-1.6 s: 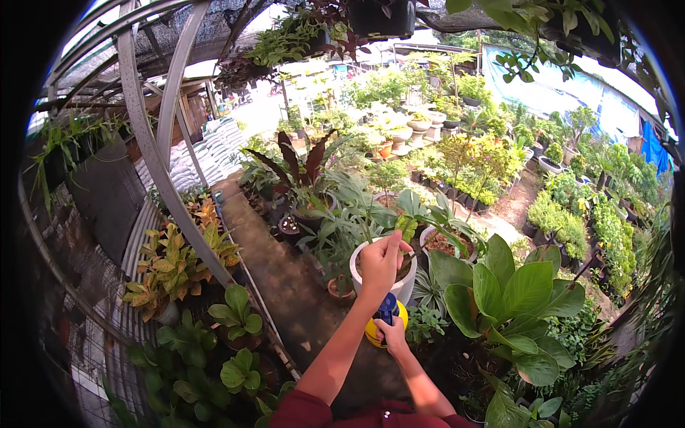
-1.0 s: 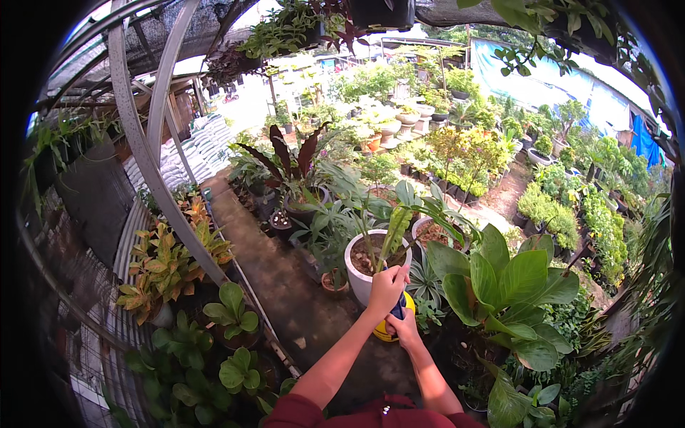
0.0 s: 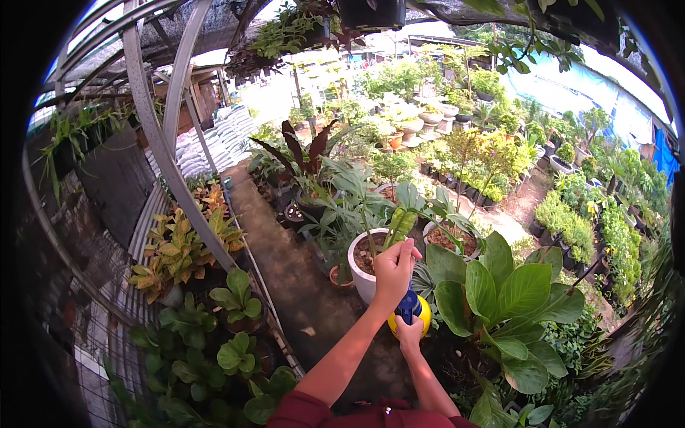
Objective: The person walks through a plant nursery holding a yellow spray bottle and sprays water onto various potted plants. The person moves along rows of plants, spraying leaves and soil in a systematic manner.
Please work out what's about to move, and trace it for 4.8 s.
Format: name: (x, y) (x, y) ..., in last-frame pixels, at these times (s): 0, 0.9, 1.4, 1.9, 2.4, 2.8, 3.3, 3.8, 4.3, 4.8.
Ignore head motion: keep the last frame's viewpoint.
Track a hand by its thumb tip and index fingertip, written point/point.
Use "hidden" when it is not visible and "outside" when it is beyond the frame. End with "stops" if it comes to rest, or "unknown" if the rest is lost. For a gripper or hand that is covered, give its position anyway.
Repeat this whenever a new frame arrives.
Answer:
yellow pump spray bottle with blue top: (410, 314) (412, 312) (416, 319) (442, 288) (457, 289) (456, 293) (475, 293) (477, 305) (467, 299) (480, 299)
left hand: (411, 241)/(418, 260) (425, 274)/(425, 281) (434, 284)/(431, 291) (467, 223)/(469, 239) (481, 218)/(479, 241) (485, 226)/(481, 246) (505, 232)/(495, 246) (502, 243)/(496, 259) (501, 246)/(487, 257) (506, 250)/(500, 251)
right hand: (397, 316)/(398, 323) (406, 309)/(408, 315) (413, 311)/(413, 320) (450, 269)/(452, 275) (471, 260)/(473, 273) (474, 265)/(474, 280) (492, 275)/(492, 285) (489, 283)/(487, 295) (489, 286)/(488, 298) (491, 290)/(490, 299)

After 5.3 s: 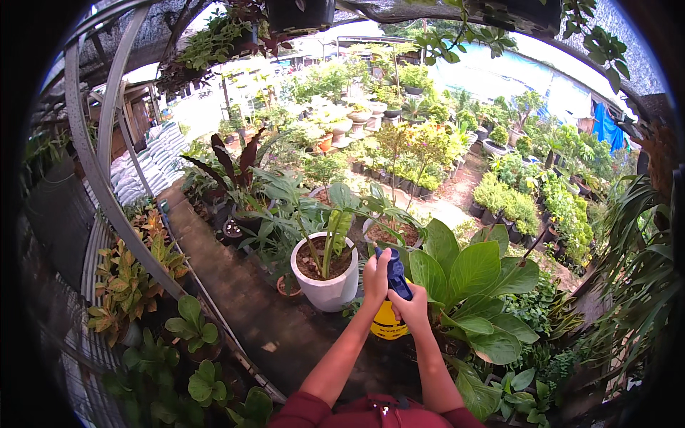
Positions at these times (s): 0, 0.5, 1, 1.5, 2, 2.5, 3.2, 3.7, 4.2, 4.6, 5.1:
yellow pump spray bottle with blue top: (391, 307) (327, 286) (299, 309) (296, 279) (298, 279) (302, 291) (298, 287) (297, 271) (311, 297) (324, 322) (339, 324)
left hand: (387, 250)/(392, 259) (312, 244)/(323, 238) (282, 270)/(292, 273) (287, 242)/(302, 241) (291, 242)/(308, 244) (295, 250)/(310, 255) (296, 250)/(310, 254) (290, 242)/(303, 237) (301, 263)/(312, 262) (321, 280)/(328, 289) (343, 280)/(349, 290)
right hand: (392, 291)/(395, 299) (317, 295)/(322, 292) (288, 304)/(295, 309) (281, 280)/(284, 281) (282, 281)/(288, 283) (284, 287)/(289, 290) (284, 288)/(288, 290) (284, 282)/(289, 282) (303, 298)/(305, 301) (321, 308)/(323, 317) (339, 310)/(340, 319)

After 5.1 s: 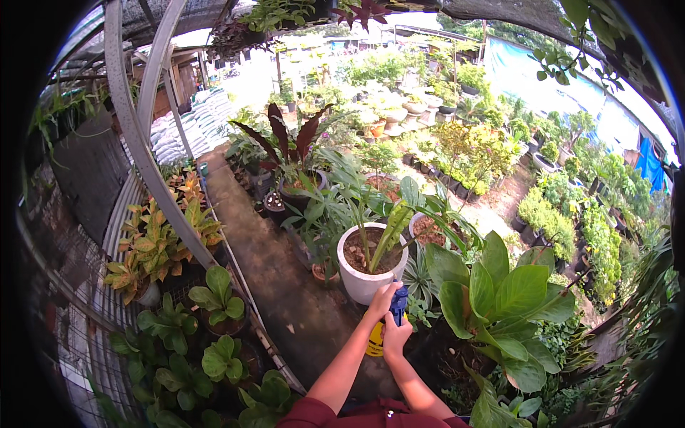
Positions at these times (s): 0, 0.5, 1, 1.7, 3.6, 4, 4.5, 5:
yellow pump spray bottle with blue top: (385, 327) (397, 333) (396, 356) (361, 317) (342, 304) (357, 305) (349, 313) (377, 309)
left hand: (398, 283)/(401, 293) (407, 291)/(410, 299) (400, 308)/(406, 315) (369, 278)/(373, 288) (360, 274)/(363, 283) (373, 279)/(377, 286) (368, 284)/(369, 292) (382, 281)/(386, 285)
right hand: (388, 313)/(388, 323) (400, 323)/(400, 332) (400, 337)/(399, 345) (364, 306)/(363, 316) (350, 297)/(347, 304) (360, 300)/(356, 307) (359, 305)/(357, 314) (377, 306)/(375, 313)

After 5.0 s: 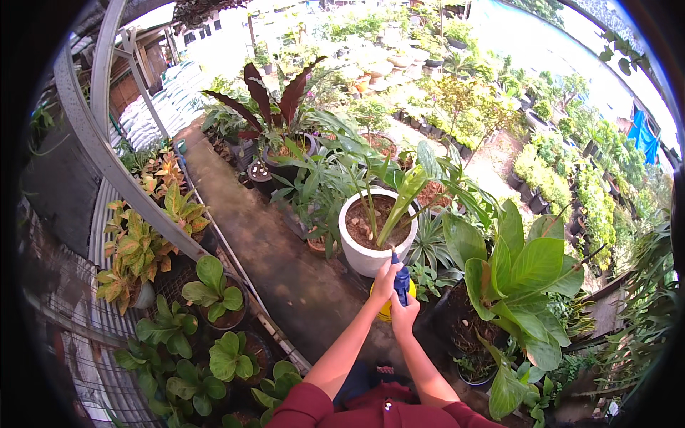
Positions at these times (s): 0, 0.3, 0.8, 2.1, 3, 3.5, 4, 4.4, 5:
yellow pump spray bottle with blue top: (394, 295) (382, 313) (407, 308) (386, 319) (291, 255) (289, 221) (303, 239) (304, 227) (305, 230)
left hand: (399, 264)/(401, 267) (389, 272)/(392, 278) (416, 273)/(417, 277) (391, 277)/(395, 281) (303, 229)/(307, 229) (300, 197)/(304, 197) (311, 206)/(315, 212) (311, 189)/(316, 197) (308, 197)/(313, 203)
right hand: (394, 293)/(392, 299) (388, 300)/(389, 311) (410, 301)/(407, 310) (389, 301)/(386, 311) (296, 257)/(297, 262) (287, 234)/(289, 240) (299, 236)/(301, 244) (299, 218)/(301, 227) (300, 226)/(302, 233)

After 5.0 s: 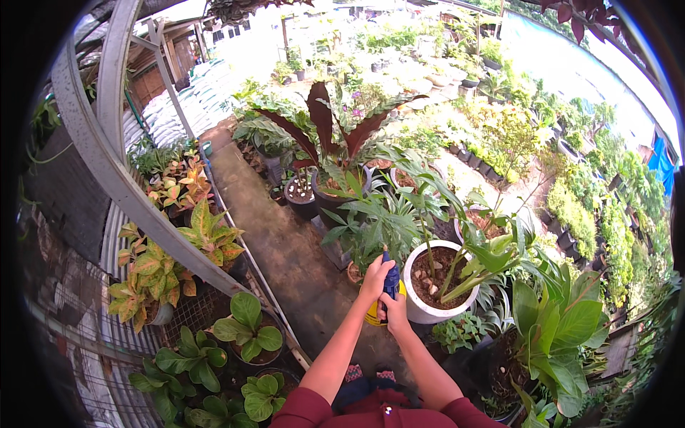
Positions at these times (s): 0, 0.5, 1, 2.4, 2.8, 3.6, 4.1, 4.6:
yellow pump spray bottle with blue top: (384, 297) (379, 328) (388, 294) (377, 334) (384, 304) (379, 326) (379, 305) (371, 306)
left hand: (390, 260)/(392, 265) (386, 280)/(391, 290) (391, 267)/(394, 265) (383, 284)/(387, 295) (386, 276)/(389, 272) (386, 281)/(390, 289) (377, 272)/(379, 275) (372, 269)/(374, 276)
right hand: (380, 293)/(382, 302) (379, 310)/(381, 319) (381, 297)/(383, 304) (376, 312)/(379, 322) (377, 304)/(379, 314) (379, 308)/(381, 319) (376, 300)/(380, 312) (369, 297)/(372, 307)

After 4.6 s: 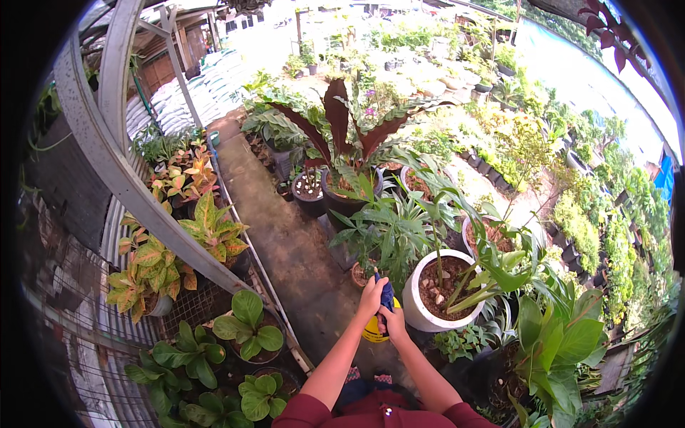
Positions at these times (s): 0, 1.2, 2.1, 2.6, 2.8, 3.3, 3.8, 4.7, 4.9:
yellow pump spray bottle with blue top: (380, 315) (396, 311) (385, 322) (370, 344) (366, 336) (359, 341) (340, 328) (333, 312) (334, 316)
left hand: (384, 277)/(384, 284) (417, 285)/(411, 280) (392, 295)/(392, 294) (366, 308)/(369, 314) (362, 304)/(365, 308) (361, 306)/(364, 312) (359, 287)/(357, 299) (356, 290)/(356, 296) (356, 296)/(355, 301)
right hand: (379, 306)/(381, 316) (401, 307)/(397, 316) (381, 318)/(380, 328) (364, 332)/(367, 341) (359, 329)/(362, 337) (355, 329)/(357, 338) (343, 307)/(341, 316) stops

